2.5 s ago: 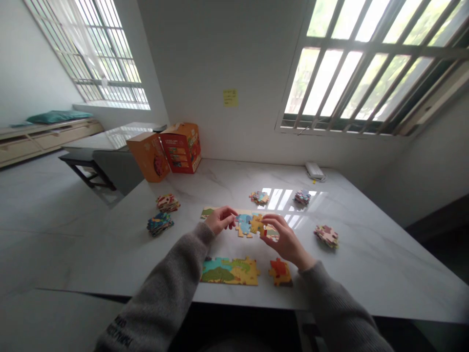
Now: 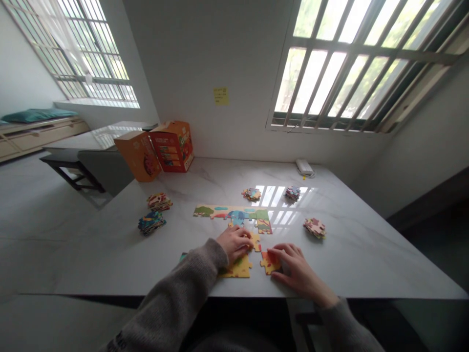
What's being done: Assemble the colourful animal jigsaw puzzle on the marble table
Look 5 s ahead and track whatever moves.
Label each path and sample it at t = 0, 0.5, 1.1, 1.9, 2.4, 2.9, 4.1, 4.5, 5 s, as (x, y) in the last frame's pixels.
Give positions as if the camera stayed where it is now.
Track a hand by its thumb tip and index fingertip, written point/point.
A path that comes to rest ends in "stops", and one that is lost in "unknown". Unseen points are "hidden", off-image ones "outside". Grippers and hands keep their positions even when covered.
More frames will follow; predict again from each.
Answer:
yellow puzzle piece: (254, 242) (254, 242) (255, 242) (254, 242) (252, 243) (250, 244) (236, 235) (237, 236) (249, 243)
yellow puzzle piece with large orange patch: (270, 261) (268, 252) (269, 243) (270, 257) (270, 265) stops
left hand: (249, 248)/(253, 249) (248, 248)/(253, 248) (246, 249)/(253, 249) (245, 248)/(253, 249) (236, 241)/(240, 243) (218, 247)/(222, 249) (221, 235)/(222, 229) (232, 234)/(230, 231) (221, 227)/(222, 227)
right hand: (273, 272)/(268, 252) (271, 262)/(265, 243) (270, 254)/(265, 238) (274, 267)/(266, 250) (264, 249)/(258, 243) (258, 251)/(249, 238) (237, 228)/(234, 222) (244, 228)/(240, 225) (255, 233)/(254, 235)

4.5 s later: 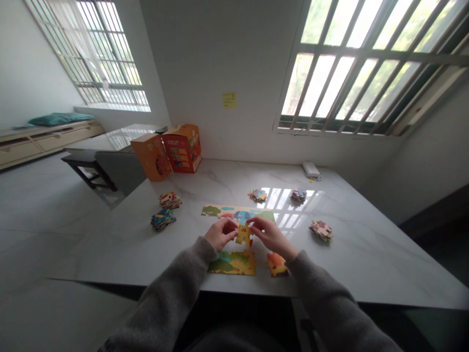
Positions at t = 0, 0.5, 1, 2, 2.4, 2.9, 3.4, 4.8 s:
yellow puzzle piece: (244, 234) (255, 242) stops
teal, grey and yellow puzzle piece: hidden hidden hidden (260, 192) (237, 224) (232, 213) (235, 212) (223, 222)
left hand: (239, 232)/(237, 229) (229, 225)/(230, 225) (229, 225)/(230, 226) (229, 225)/(231, 226) (232, 221)/(229, 223) (228, 217)/(225, 222) (215, 213)/(214, 211) (218, 231)/(222, 214)
right hand: (250, 227)/(246, 224) (262, 232)/(260, 234) (268, 238)/(264, 237) (262, 190)/(264, 192) (234, 214)/(230, 209) (237, 210)/(234, 208) (242, 208)/(239, 208) (250, 217)/(246, 217)

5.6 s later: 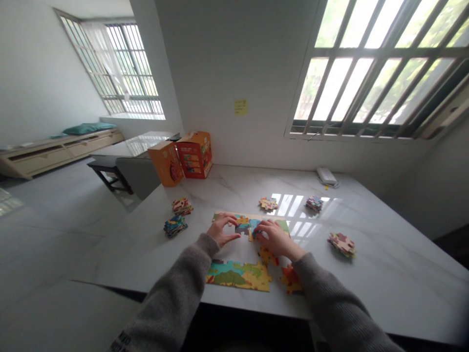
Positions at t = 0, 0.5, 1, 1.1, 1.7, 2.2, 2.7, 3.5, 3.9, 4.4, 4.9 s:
teal, grey and yellow puzzle piece: (243, 226) (242, 225) (241, 222) (240, 220) (239, 220) (237, 226) (232, 241) stops
yellow puzzle piece with red pattern: hidden hidden hidden hidden hidden hidden hidden (266, 203) (267, 203) (257, 206) (235, 229)
left hand: (240, 233)/(236, 225) (240, 235)/(235, 226) (238, 231)/(233, 225) (236, 229)/(232, 226) (236, 229)/(231, 222) (234, 234)/(229, 226) (226, 250)/(227, 243) (223, 233)/(225, 235) (223, 233)/(225, 235) (225, 231)/(226, 227) (230, 226)/(226, 229)
right hand: (258, 235)/(255, 234) (261, 235)/(256, 232) (261, 235)/(256, 233) (260, 235)/(256, 233) (261, 236)/(256, 233) (261, 236)/(256, 233) (261, 234)/(256, 232) (266, 204)/(266, 203) (268, 210)/(267, 202) (257, 215)/(258, 195) (241, 240)/(238, 215)

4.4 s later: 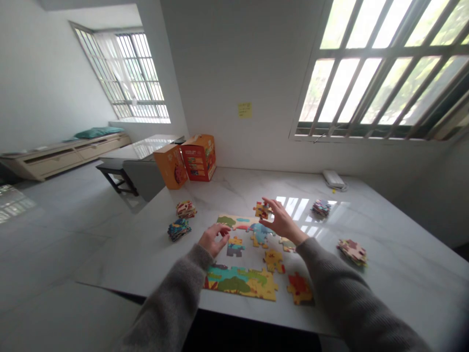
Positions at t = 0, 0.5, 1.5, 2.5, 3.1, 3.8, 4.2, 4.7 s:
yellow puzzle piece with red pattern: (262, 210) (240, 234) (239, 236) (262, 228) (260, 230) (272, 234) (289, 258) (290, 263)
left hand: (229, 236)/(230, 232) (234, 231)/(231, 234) (234, 234)/(231, 237) (231, 256)/(234, 242) (226, 254)/(230, 245) (225, 249)/(229, 243) (226, 237)/(230, 238) (227, 241)/(230, 241)
right hand: (262, 220)/(263, 199) (246, 246)/(242, 220) (245, 232)/(240, 226) (267, 224)/(263, 220) (267, 226)/(261, 222) (279, 229)/(273, 226) (297, 250)/(289, 246) (297, 254)/(291, 251)

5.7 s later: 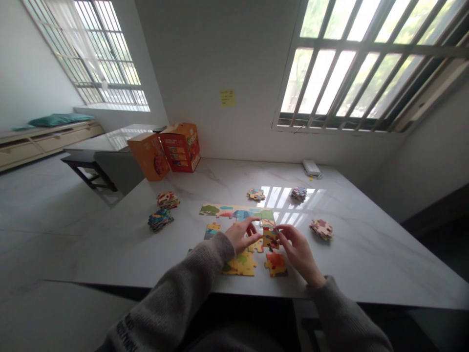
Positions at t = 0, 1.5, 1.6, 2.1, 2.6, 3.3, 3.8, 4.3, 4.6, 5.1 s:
yellow puzzle piece with red pattern: (270, 237) (249, 223) (248, 219) (248, 226) (241, 228) (226, 236) stops
left hand: (259, 237)/(262, 224) (216, 239)/(218, 230) (216, 241)/(218, 231) (212, 238)/(215, 233) (210, 237)/(211, 234) (218, 241)/(222, 229) (223, 246)/(230, 239) (217, 234)/(223, 223) (213, 231)/(215, 227) (213, 232)/(215, 230)
right hand: (278, 233)/(275, 230) (255, 221)/(253, 216) (253, 218)/(252, 213) (252, 221)/(250, 215) (248, 224)/(245, 219) (244, 222)/(240, 221) (246, 232)/(240, 232) (248, 230)/(242, 230) (258, 222)/(252, 222) (256, 225)/(251, 226)

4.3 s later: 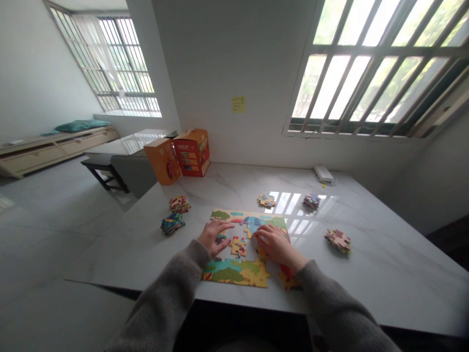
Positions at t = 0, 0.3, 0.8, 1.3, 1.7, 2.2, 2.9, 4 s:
yellow puzzle piece with red pattern: (239, 246) (239, 246) (239, 246) (239, 246) (238, 247) (237, 235) (240, 231) (241, 230)
left hand: (229, 241)/(235, 230) (224, 237)/(227, 234) (224, 239)/(226, 236) (223, 238)/(226, 236) (231, 254)/(235, 243) (233, 240)/(238, 230) (235, 235)/(242, 229) (217, 218)/(218, 212)
right hand: (260, 238)/(253, 237) (270, 230)/(264, 230) (268, 233)/(263, 233) (268, 233)/(263, 233) (267, 233)/(262, 234) (267, 233)/(262, 234) (266, 234)/(261, 235) (280, 225)/(278, 219)

